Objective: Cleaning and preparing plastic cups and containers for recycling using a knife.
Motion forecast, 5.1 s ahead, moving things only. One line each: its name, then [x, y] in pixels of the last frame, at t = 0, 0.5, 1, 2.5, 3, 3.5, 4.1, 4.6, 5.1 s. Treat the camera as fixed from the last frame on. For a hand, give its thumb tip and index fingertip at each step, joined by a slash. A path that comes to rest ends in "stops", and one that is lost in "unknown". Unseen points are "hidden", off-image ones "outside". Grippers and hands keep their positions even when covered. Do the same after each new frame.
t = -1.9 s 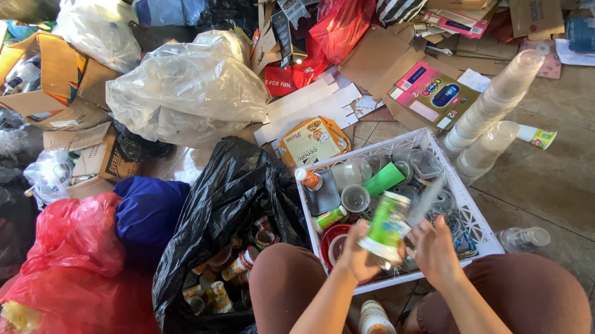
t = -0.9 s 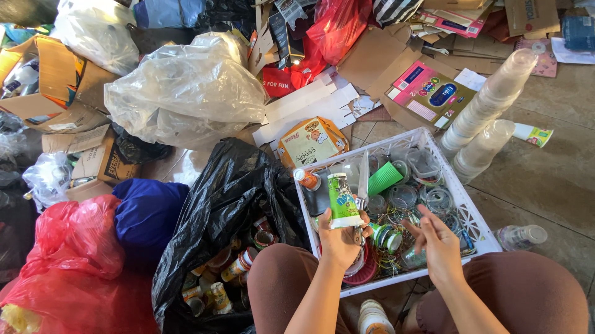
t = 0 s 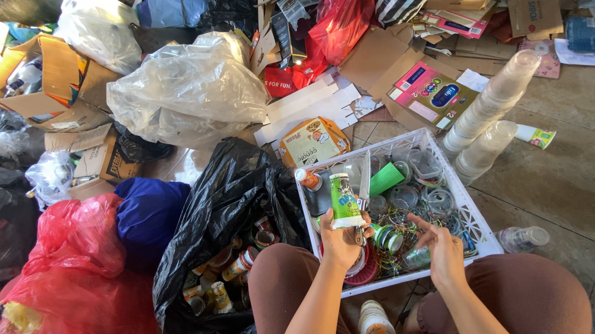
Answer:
green printed plastic cup: [345, 200] [346, 202] [354, 205] [321, 194] [368, 207] [381, 215] [381, 215] [378, 214] [367, 207]
kitchen knife: [363, 198] [364, 198] [373, 198] [398, 217] [418, 233] [427, 230] [422, 228] [421, 235] [453, 211]
left hand: [330, 210]/[355, 197] [329, 210]/[355, 198] [338, 213]/[362, 200] [326, 207]/[330, 195] [370, 219]/[375, 213] [383, 234]/[383, 218] [384, 233]/[385, 219] [384, 229]/[381, 216] [373, 219]/[374, 213]
right hand: [434, 230]/[416, 232] [430, 252]/[434, 255] [426, 239]/[446, 223] [412, 231]/[398, 234] [399, 241]/[400, 231] [401, 249]/[399, 237] [401, 249]/[400, 244] [400, 241]/[398, 238] [425, 222]/[418, 214]

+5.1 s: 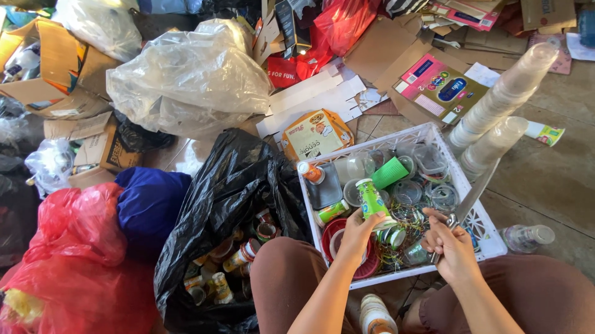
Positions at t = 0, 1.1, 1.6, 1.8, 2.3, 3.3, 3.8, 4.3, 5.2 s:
green printed plastic cup: [374, 203] [318, 199] [311, 204] [314, 204] [316, 210] [325, 215] [351, 216] [384, 223] [390, 210]
kitchen knife: [462, 209] [387, 228] [384, 229] [383, 228] [384, 229] [387, 230] [418, 214] [424, 213] [430, 209]
left hand: [379, 215]/[381, 209] [329, 207]/[303, 207] [323, 211]/[298, 200] [328, 211]/[302, 197] [329, 217]/[312, 197] [337, 225]/[318, 199] [362, 230]/[356, 203] [365, 206]/[384, 217] [381, 216]/[399, 212]
right hand: [433, 220]/[426, 211] [395, 244]/[393, 225] [394, 246]/[392, 227] [394, 246]/[392, 228] [395, 246]/[394, 228] [397, 247]/[395, 229] [406, 238]/[405, 218] [408, 237]/[406, 229] [417, 229]/[414, 227]

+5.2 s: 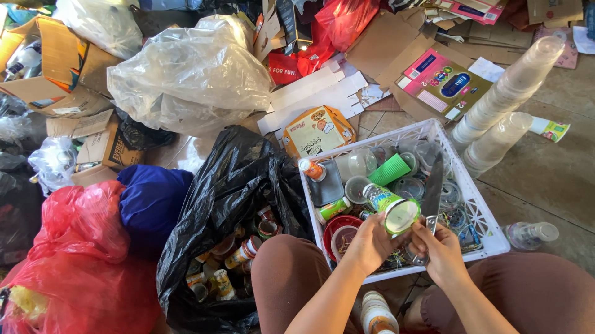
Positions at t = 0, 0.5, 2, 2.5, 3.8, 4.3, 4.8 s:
green printed plastic cup: [391, 207] [333, 194] [332, 189] [334, 189] [335, 186] [340, 187] [335, 187]
kitchen knife: [432, 206] [393, 219] [389, 227] [388, 226] [390, 227] [386, 224] [383, 227]
left hand: [382, 213]/[400, 209] [332, 194]/[342, 186] [325, 191]/[336, 187] [326, 190]/[337, 188] [327, 189]/[336, 185] [333, 191]/[340, 186] [327, 191]/[335, 186]
right hand: [419, 226]/[416, 224] [405, 235]/[401, 219] [405, 240]/[397, 226] [404, 240]/[393, 220] [403, 240]/[395, 221] [398, 238]/[391, 218] [398, 240]/[388, 220]

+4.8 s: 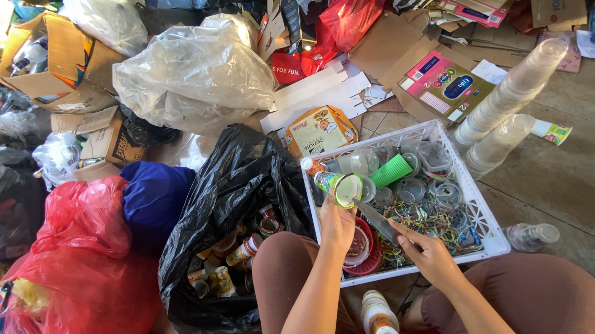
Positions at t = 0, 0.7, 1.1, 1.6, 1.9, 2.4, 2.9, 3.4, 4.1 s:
kitchen knife: [387, 228] [391, 223] [388, 227] [393, 220] [386, 226] [383, 228] [391, 223] [380, 230] [394, 217]
left hand: [331, 191]/[339, 186] [330, 193]/[336, 185] [329, 191]/[337, 184] [329, 192]/[337, 184] [330, 192]/[336, 184] [330, 191]/[338, 185] [328, 191]/[336, 182] [326, 191]/[334, 182] [346, 191]/[313, 181]
right hand: [401, 241]/[392, 221] [403, 239]/[399, 223] [402, 241]/[393, 230] [406, 237]/[396, 228] [399, 239]/[390, 232] [398, 241]/[390, 231] [402, 236]/[393, 227] [396, 242]/[391, 231] [409, 232]/[398, 227]

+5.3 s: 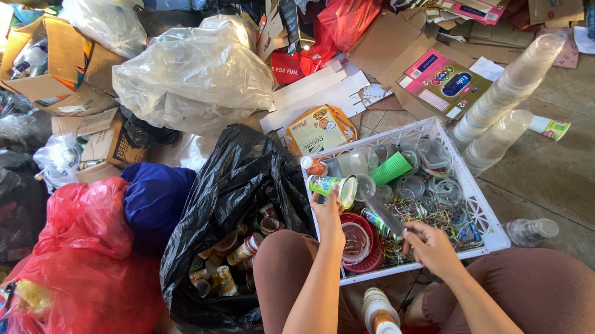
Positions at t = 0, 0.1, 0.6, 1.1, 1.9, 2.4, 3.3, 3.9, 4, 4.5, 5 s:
green printed plastic cup: [332, 188] [333, 188] [346, 193] [334, 188] [381, 249] [387, 329] [367, 274] [347, 252] [345, 251] [333, 244] [315, 243]
kitchen knife: [392, 222] [394, 217] [392, 214] [395, 210] [419, 208] [418, 211] [417, 211] [417, 212] [417, 212] [383, 232] [371, 254]
stack of orange and white printed cups: [380, 312] [380, 312] [380, 312] [380, 312] [380, 312] [380, 312] [373, 302] [373, 294] [373, 293] [373, 281] [367, 294]
left hand: [333, 188]/[322, 189] [332, 189]/[322, 190] [335, 192]/[342, 186] [354, 183]/[309, 181] [385, 280]/[370, 211] outside/[384, 278] [375, 296]/[360, 257] [356, 266]/[352, 250] [354, 264]/[349, 246] [337, 249]/[318, 236] [320, 249]/[301, 238]
right hand: [405, 235]/[397, 226] [409, 231]/[402, 222] [410, 228]/[400, 221] [410, 220]/[403, 215] [423, 213]/[422, 214] [421, 218]/[420, 217] [421, 218]/[420, 217] [420, 218]/[418, 217] [418, 220]/[417, 217] [376, 259]/[384, 256] [363, 294]/[375, 274]

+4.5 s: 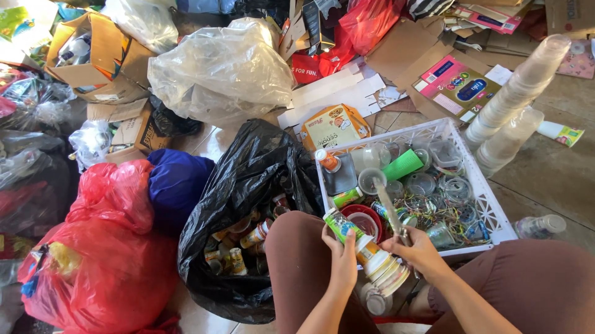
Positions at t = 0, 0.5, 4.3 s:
green printed plastic cup: [345, 229] [329, 225] hidden
kitchen knife: [394, 221] [381, 240] hidden
stack of orange and white printed cups: [381, 266] [375, 278] [379, 295]
left hand: [350, 233]/[331, 222] [334, 231]/[315, 221] [323, 209]/[310, 197]
right hand: [386, 245]/[394, 244] [372, 276]/[384, 260] unknown

